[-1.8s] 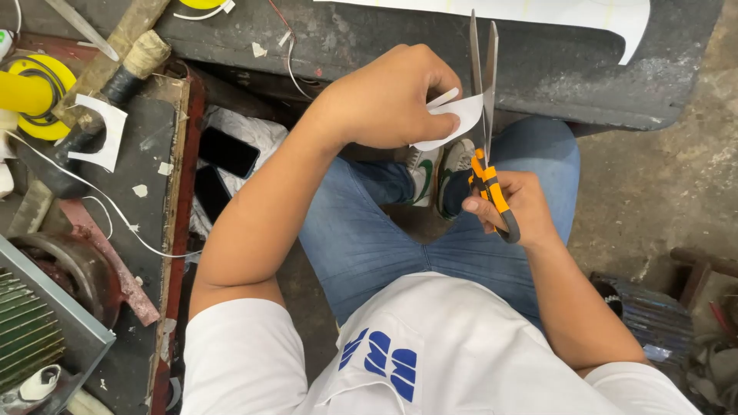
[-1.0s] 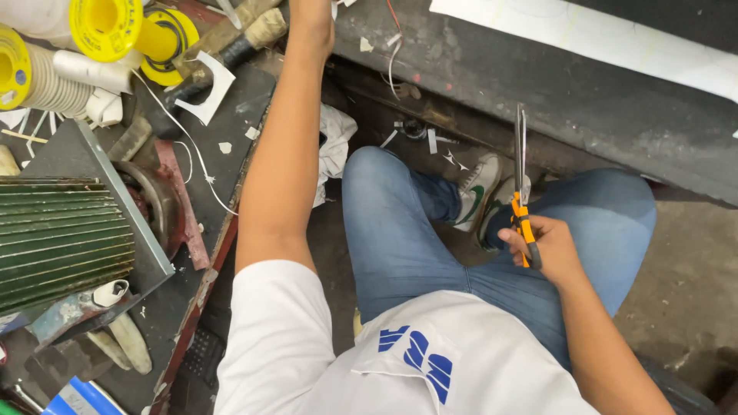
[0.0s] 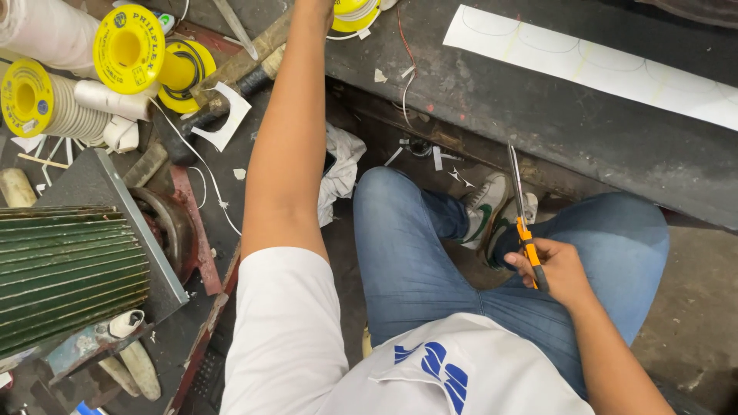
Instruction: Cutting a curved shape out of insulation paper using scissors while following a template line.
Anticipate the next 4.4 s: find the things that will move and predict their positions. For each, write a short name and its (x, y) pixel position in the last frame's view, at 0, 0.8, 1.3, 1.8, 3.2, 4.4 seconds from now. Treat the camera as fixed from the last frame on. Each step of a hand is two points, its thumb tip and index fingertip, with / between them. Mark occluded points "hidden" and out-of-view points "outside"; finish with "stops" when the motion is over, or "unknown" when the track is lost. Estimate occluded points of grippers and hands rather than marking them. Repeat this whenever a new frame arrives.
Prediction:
orange and black scissors: (524, 225) (520, 227) (519, 225) (519, 228) (675, 263) (615, 238)
long white paper strip with traced curves: (600, 69) (600, 69) (600, 69) (600, 69) (528, 130) (616, 147)
left hand: (338, 1)/(335, 0) (344, 19)/(334, 11) unknown
right hand: (507, 259)/(517, 262) (504, 261)/(515, 265) (505, 261)/(517, 265) (503, 265)/(520, 269) (583, 284)/(583, 262) (564, 286)/(562, 268)

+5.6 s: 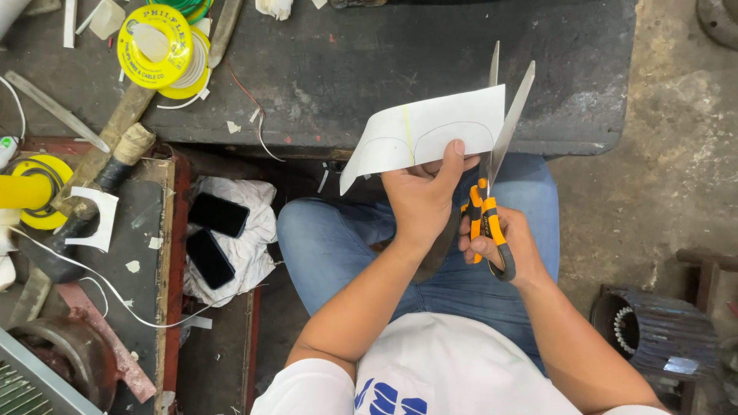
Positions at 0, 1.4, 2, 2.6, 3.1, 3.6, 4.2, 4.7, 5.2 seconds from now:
orange and black scissors: (488, 184) (476, 189) (473, 192) (472, 195) (473, 200) (468, 204) stops
long white paper strip with traced curves: (421, 133) (411, 124) (410, 124) (406, 120) (405, 109) (405, 90) (408, 93) (415, 86) (424, 87)
left hand: (458, 145)/(429, 115) (443, 145)/(416, 117) (449, 150)/(413, 124) (440, 152)/(403, 123) (439, 155)/(405, 120) (434, 150)/(384, 91) (436, 163)/(413, 125) (437, 164)/(415, 118) (438, 168)/(425, 116)
right hand: (466, 241)/(461, 234) (455, 241)/(463, 250) (450, 242)/(458, 252) (452, 245)/(463, 257) (455, 248)/(467, 258) (450, 251)/(471, 263) (442, 255)/(454, 264) (444, 252)/(455, 261) (444, 252)/(461, 262)

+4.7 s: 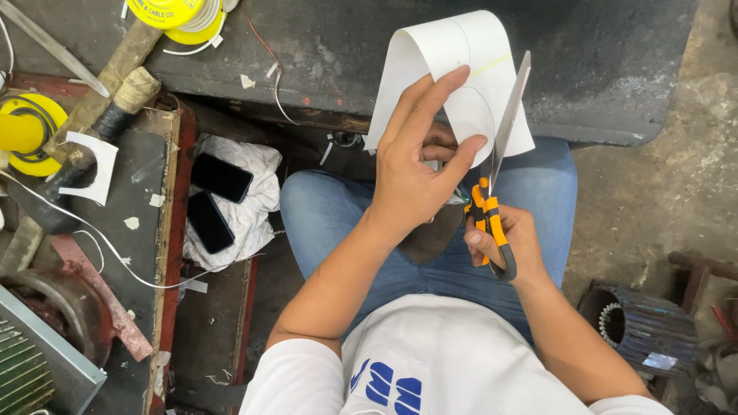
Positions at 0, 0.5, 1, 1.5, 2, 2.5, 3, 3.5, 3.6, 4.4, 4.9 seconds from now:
orange and black scissors: (489, 181) (489, 183) (487, 183) (483, 185) (481, 189) (478, 188) (476, 187) (475, 187) (476, 196) stops
long white paper strip with traced curves: (458, 48) (469, 50) (476, 50) (476, 50) (480, 41) (489, 37) (496, 34) (510, 27) (516, 36) (512, 44) (509, 38)
left hand: (477, 136)/(464, 80) (479, 140)/(476, 79) (475, 143)/(475, 71) (477, 145)/(472, 62) (466, 111)/(471, 33) (468, 110)/(478, 27) (475, 111)/(482, 22) (488, 81)/(508, 17) (491, 97)/(511, 28) (492, 115)/(500, 34) (493, 116)/(493, 22)
right hand: (466, 232)/(473, 242) (464, 233)/(478, 244) (462, 234)/(480, 245) (459, 234)/(479, 246) (456, 234)/(473, 248) (452, 233)/(467, 245) (449, 233)/(467, 247) (450, 230)/(462, 242) (452, 227)/(463, 239) (449, 227)/(462, 242) (447, 226)/(458, 238)

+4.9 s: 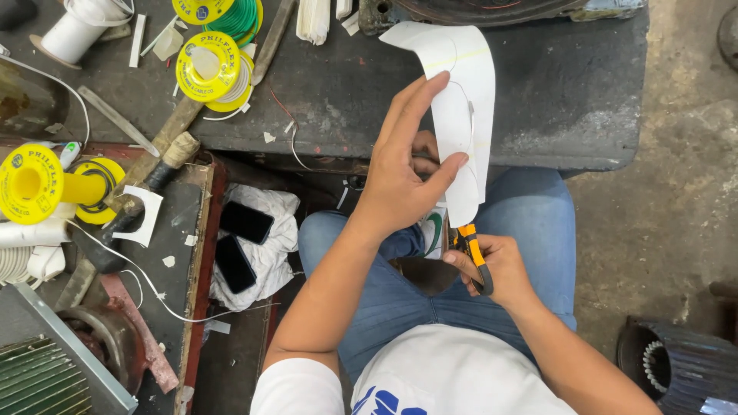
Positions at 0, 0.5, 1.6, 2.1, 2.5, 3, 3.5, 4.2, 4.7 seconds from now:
orange and black scissors: (469, 231) (475, 243) (484, 255) (474, 228) (481, 259) (483, 264) (481, 266) (481, 274) (472, 221)
long white paper strip with traced curves: (461, 95) (463, 91) (473, 98) (462, 98) (468, 98) (469, 110) (464, 116) (465, 130) (456, 128)
left hand: (460, 153)/(445, 85) (455, 124)/(460, 76) (469, 159)/(469, 91) (472, 128)/(465, 67) (467, 126)/(464, 68) (469, 138)/(462, 80) (464, 145)/(457, 88) (466, 163)/(462, 104) (456, 122)/(453, 72)
right hand: (444, 254)/(456, 265) (446, 257)/(459, 267) (448, 246)/(450, 250) (449, 246)/(456, 260) (448, 249)/(451, 252) (448, 247)/(454, 247) (447, 248)/(450, 254) stops

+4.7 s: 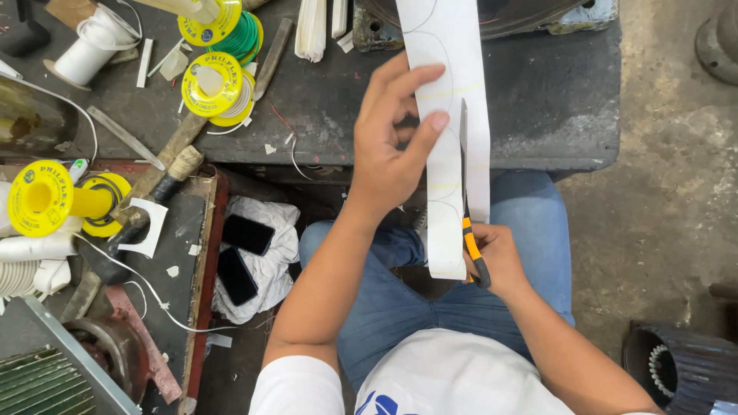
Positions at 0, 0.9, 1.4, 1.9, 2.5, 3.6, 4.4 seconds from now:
orange and black scissors: (467, 221) (469, 117) (465, 106) (467, 109) (472, 106) (465, 119) (457, 96)
long white paper strip with traced curves: (445, 127) (449, 131) (446, 132) (446, 140) (443, 148) (440, 155) (441, 149)
left hand: (446, 121)/(441, 76) (447, 118)/(448, 80) (446, 120)/(445, 82) (449, 139)/(446, 100) (445, 145)/(446, 101) (436, 128)/(444, 93) (438, 125)/(443, 75)
right hand: (444, 250)/(449, 253) (442, 244)/(444, 243) (435, 242)/(448, 250) (438, 234)/(437, 229) (439, 235)/(439, 231) (436, 239)/(442, 235) (435, 230)/(435, 221)

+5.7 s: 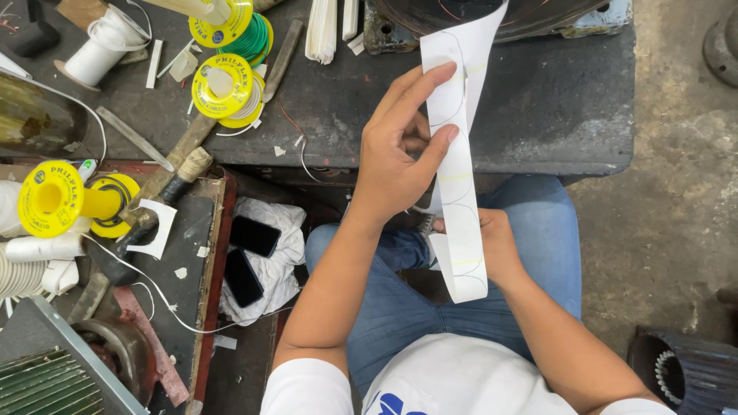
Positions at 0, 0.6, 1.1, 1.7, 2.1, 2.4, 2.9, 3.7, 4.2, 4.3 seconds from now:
orange and black scissors: (466, 83) (455, 63) (456, 57) (454, 136) (580, 176) (539, 207) (490, 216) (466, 187) (522, 159) (529, 167)
long white paper strip with traced curves: (454, 161) (443, 158) (434, 157) (404, 133) (298, 213) (282, 257) (343, 237) (388, 190) (394, 165) (391, 162)
left hand: (450, 127)/(450, 75) (439, 119)/(432, 57) (429, 126)/(429, 67) (396, 103)/(382, 47) (260, 195)/(203, 176) (269, 254)/(252, 240) (299, 230)/(289, 211) (424, 242)/(420, 233) (462, 204)/(455, 193) (453, 196)/(448, 187)
right hand: (435, 226)/(441, 232) (429, 210)/(436, 216) (423, 198)/(428, 191) (437, 181)/(443, 192) (524, 220)/(527, 212) (490, 252)/(496, 230) (438, 263)/(444, 233) (436, 235)/(446, 228) (466, 205)/(479, 201) (479, 211)/(483, 208)

